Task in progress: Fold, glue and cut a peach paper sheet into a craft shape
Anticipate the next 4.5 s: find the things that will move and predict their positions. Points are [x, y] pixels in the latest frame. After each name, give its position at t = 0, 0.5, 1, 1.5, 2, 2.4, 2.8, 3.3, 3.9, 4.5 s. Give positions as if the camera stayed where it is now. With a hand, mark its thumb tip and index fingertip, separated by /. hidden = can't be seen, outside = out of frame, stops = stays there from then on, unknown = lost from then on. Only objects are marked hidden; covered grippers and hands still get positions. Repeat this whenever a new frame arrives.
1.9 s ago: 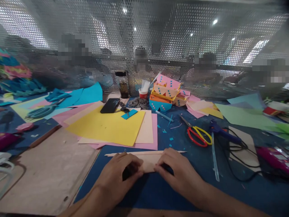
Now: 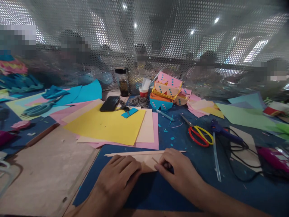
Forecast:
left hand: [139, 167]/[142, 172] [139, 168]/[142, 172] [140, 168]/[143, 171] [140, 169]/[145, 172] [141, 172]/[149, 170] [142, 172]/[148, 170] [143, 174]/[149, 170] [143, 176]/[149, 171] stops

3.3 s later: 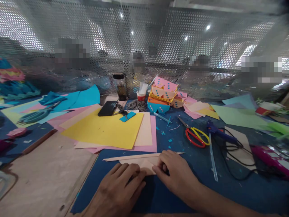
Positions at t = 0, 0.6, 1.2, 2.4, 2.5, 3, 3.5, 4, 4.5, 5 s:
left hand: [141, 180]/[147, 174] [142, 180]/[147, 175] [142, 180]/[147, 175] [148, 194]/[148, 175] [150, 200]/[149, 176] [148, 208]/[147, 178] [142, 205]/[143, 179] [134, 193]/[142, 177] [133, 192]/[141, 180] [139, 173]/[138, 178]
right hand: [157, 167]/[161, 170] [157, 167]/[161, 171] [157, 166]/[162, 171] [157, 167]/[160, 169] [156, 168]/[158, 168] [156, 171]/[155, 169] [166, 171]/[162, 169] [169, 170]/[164, 169] [169, 170]/[163, 169] [154, 171]/[152, 171]

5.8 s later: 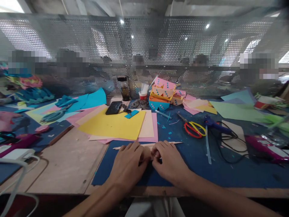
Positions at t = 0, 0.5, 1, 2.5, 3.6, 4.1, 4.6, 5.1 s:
folded peach paper sheet: [148, 148] [151, 151] [147, 151] [150, 153] [151, 149] [148, 122] [153, 126] [153, 128]
left hand: [143, 156]/[141, 159] [143, 156]/[142, 158] [138, 157]/[143, 159] [135, 158]/[141, 157] [138, 141]/[142, 142] [137, 123]/[139, 124] [143, 128]/[144, 128] [146, 133]/[147, 133]
right hand: [159, 157]/[154, 155] [167, 156]/[162, 155] [156, 157]/[154, 157] [167, 151]/[163, 148] [164, 141]/[160, 143] [163, 128]/[166, 125] [150, 130]/[154, 142] [151, 133]/[155, 143]

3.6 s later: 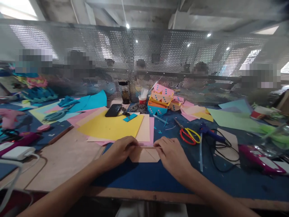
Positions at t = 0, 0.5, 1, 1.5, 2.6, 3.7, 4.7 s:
folded peach paper sheet: [146, 154] [144, 128] [149, 132] [148, 134] [148, 132] [148, 135] [144, 131]
left hand: [133, 146]/[138, 146] [134, 127]/[136, 129] [139, 133]/[140, 133] [141, 138]/[142, 138] [143, 144]/[142, 143] [143, 147]/[140, 146] [140, 143]/[137, 143]
right hand: [158, 147]/[155, 148] [157, 134]/[161, 131] [146, 136]/[149, 147] [147, 138]/[149, 148] [146, 136]/[147, 145] [146, 135]/[148, 144] [188, 135]/[190, 134]

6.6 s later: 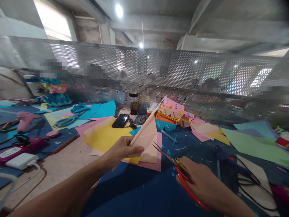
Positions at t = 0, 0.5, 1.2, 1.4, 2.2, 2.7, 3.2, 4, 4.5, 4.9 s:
folded peach paper sheet: [146, 134] [151, 141] [152, 141] [152, 142] [152, 141] [157, 138] [164, 131] stops
red and yellow scissors: [180, 169] [177, 173] [176, 174] [177, 175] [176, 175] [176, 173] [177, 168] stops
left hand: [146, 149]/[144, 149] [148, 157]/[146, 157] [148, 159]/[145, 159] [148, 160]/[146, 159] [149, 160]/[145, 159] [152, 153]/[149, 151] [157, 147]/[153, 144] [157, 147]/[150, 144] stops
right hand: [179, 174]/[182, 174] [175, 178]/[179, 180] [174, 179]/[178, 184] [174, 179]/[178, 184] [173, 181]/[178, 184] [174, 180]/[180, 187] [172, 175]/[176, 181] [173, 175]/[177, 181] [175, 174]/[178, 183] [174, 167]/[179, 184]

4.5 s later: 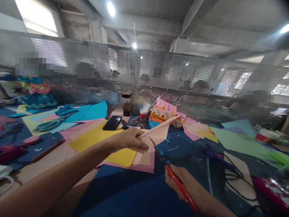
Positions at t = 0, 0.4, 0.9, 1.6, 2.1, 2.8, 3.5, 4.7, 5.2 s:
right hand: [167, 175]/[170, 184] [167, 169]/[171, 185] [168, 168]/[176, 188] [169, 163]/[177, 191] [169, 164]/[178, 191] [164, 169]/[180, 194] [166, 168]/[181, 195] stops

